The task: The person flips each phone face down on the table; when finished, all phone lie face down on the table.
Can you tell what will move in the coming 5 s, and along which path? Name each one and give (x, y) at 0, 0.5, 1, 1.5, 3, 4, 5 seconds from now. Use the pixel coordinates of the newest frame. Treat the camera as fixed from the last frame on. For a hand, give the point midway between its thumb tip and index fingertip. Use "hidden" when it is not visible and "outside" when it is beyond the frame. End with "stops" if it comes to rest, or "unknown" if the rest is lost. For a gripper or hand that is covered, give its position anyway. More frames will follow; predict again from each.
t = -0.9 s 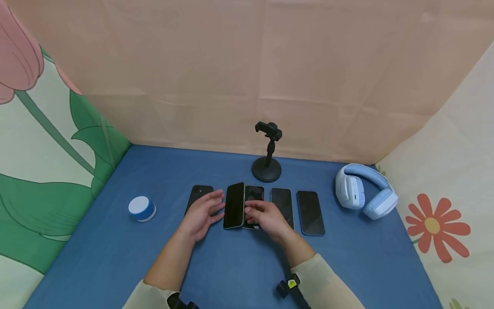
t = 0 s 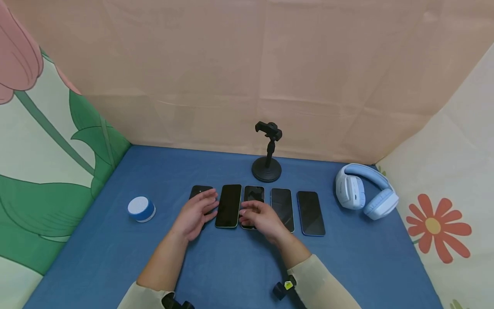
right hand: (238, 209) (237, 210) (235, 211) (232, 211) (210, 208) (202, 207) (206, 208)

